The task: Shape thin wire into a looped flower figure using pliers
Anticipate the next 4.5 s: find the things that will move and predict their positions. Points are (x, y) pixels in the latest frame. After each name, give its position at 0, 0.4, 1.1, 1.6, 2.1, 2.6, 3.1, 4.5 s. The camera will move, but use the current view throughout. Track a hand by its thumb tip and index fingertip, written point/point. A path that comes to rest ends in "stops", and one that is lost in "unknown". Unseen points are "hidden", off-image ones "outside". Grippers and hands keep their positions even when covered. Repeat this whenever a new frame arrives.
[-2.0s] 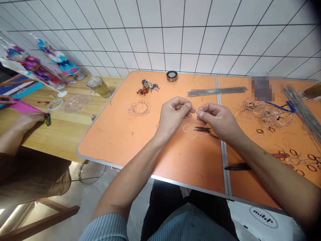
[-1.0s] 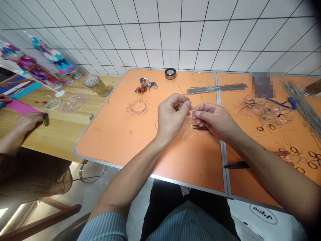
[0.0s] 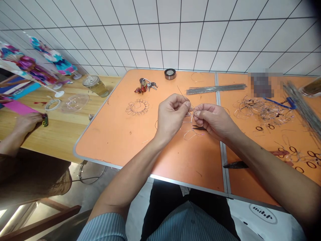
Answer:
thin looped wire piece: (191, 120) (191, 120) (192, 119) (191, 119) (193, 117) (195, 120) (191, 117) (205, 122)
left hand: (192, 101)/(189, 105) (191, 101)/(188, 104) (192, 101)/(189, 103) (193, 99)/(188, 103) (195, 100)/(191, 106) (203, 99)/(193, 109) (194, 100)/(190, 109) (207, 108)/(204, 111)

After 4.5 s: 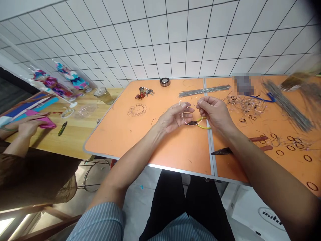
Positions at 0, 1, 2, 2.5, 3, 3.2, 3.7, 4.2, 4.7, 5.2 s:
thin looped wire piece: (191, 114) (196, 114) (188, 115) (191, 124) (194, 122) (194, 120) (194, 120) (193, 122) (186, 117) (186, 117)
left hand: (189, 102)/(189, 105) (195, 109)/(196, 110) (190, 115)/(186, 119) (194, 123)/(191, 124) (195, 120)/(193, 121) (196, 119)/(194, 119) (195, 118)/(195, 117) (196, 119)/(195, 119) (193, 110)/(190, 113) (192, 107)/(189, 112)
right hand: (196, 101)/(200, 105) (195, 103)/(199, 104) (186, 110)/(190, 112) (190, 106)/(193, 107) (192, 99)/(197, 103) (193, 98)/(199, 102) (193, 98)/(199, 101) (190, 102)/(196, 105) (190, 110)/(193, 112) (190, 112)/(192, 112)

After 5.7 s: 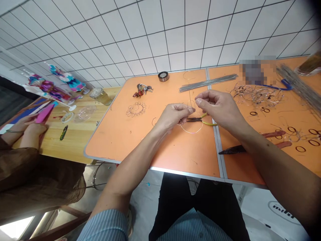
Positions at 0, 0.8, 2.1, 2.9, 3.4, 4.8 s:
thin looped wire piece: (191, 116) (194, 109) (199, 152) (184, 156) (178, 151) (176, 149)
left hand: (198, 109)/(190, 116) (196, 100)/(192, 100) (211, 144)/(193, 141) (192, 144)/(182, 144) (178, 136)/(175, 138) (178, 130)/(174, 131)
right hand: (196, 103)/(196, 104) (201, 98)/(203, 98) (191, 129)/(195, 133) (175, 130)/(184, 134) (177, 133)/(179, 131) (181, 139)/(181, 144)

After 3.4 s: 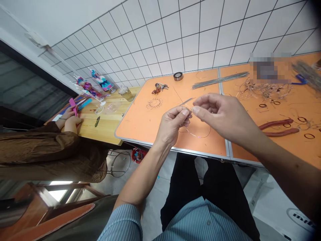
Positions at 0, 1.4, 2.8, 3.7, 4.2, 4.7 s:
red-handled long-nose pliers: (265, 129) (265, 129) (265, 129) (257, 133) (253, 127) (250, 120)
left hand: (192, 109)/(189, 116) (192, 107)/(189, 112) (195, 104)/(191, 112) (192, 108)/(188, 111) (187, 104)/(183, 109) (196, 102)/(190, 108)
right hand: (192, 109)/(192, 110) (194, 118)/(194, 122) (202, 116)/(201, 121) (268, 136)/(258, 131) unknown

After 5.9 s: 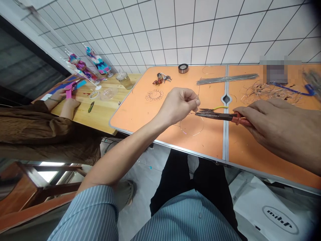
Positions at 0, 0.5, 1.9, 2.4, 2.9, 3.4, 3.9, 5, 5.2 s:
thin looped wire piece: (192, 120) (191, 120) (190, 121) (190, 121) (190, 121) (189, 121) (188, 121) (194, 109) (193, 109)
red-handled long-nose pliers: (234, 118) (232, 119) (230, 121) (229, 122) (228, 123) (227, 122) (227, 123) (224, 133) (224, 133)
left hand: (200, 103)/(198, 107) (198, 104)/(197, 108) (195, 105)/(196, 109) (195, 105)/(195, 110) (194, 106)/(195, 110) (194, 106)/(194, 110) (195, 106)/(194, 110) (201, 92)/(192, 99) (200, 92)/(191, 98)
right hand: (243, 120)/(238, 115) (239, 121)/(239, 119) (235, 123)/(239, 122) (234, 123)/(237, 126) (227, 123)/(241, 131) (229, 122)/(239, 130) (231, 121)/(238, 129) (209, 109)/(202, 114) (209, 104)/(194, 114)

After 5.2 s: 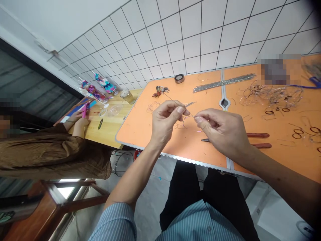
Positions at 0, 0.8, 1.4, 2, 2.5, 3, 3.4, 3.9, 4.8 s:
thin looped wire piece: (185, 120) (185, 119) (187, 119) (201, 105) (199, 107) (199, 108) (199, 109) (199, 120) (200, 120)
left hand: (187, 106)/(182, 110) (186, 104)/(183, 107) (193, 105)/(189, 107) (205, 91)/(200, 93) (202, 99)/(199, 97) (200, 99)/(199, 102) (200, 101)/(199, 105) (204, 110)/(200, 115) (204, 108)/(202, 113)
right hand: (200, 114)/(190, 124) (198, 116)/(198, 122) (194, 114)/(194, 117) (204, 103)/(204, 105) (201, 104)/(204, 108) (200, 105)/(202, 108) (203, 103)/(204, 105) (206, 106)/(206, 106) (209, 102)/(209, 107)

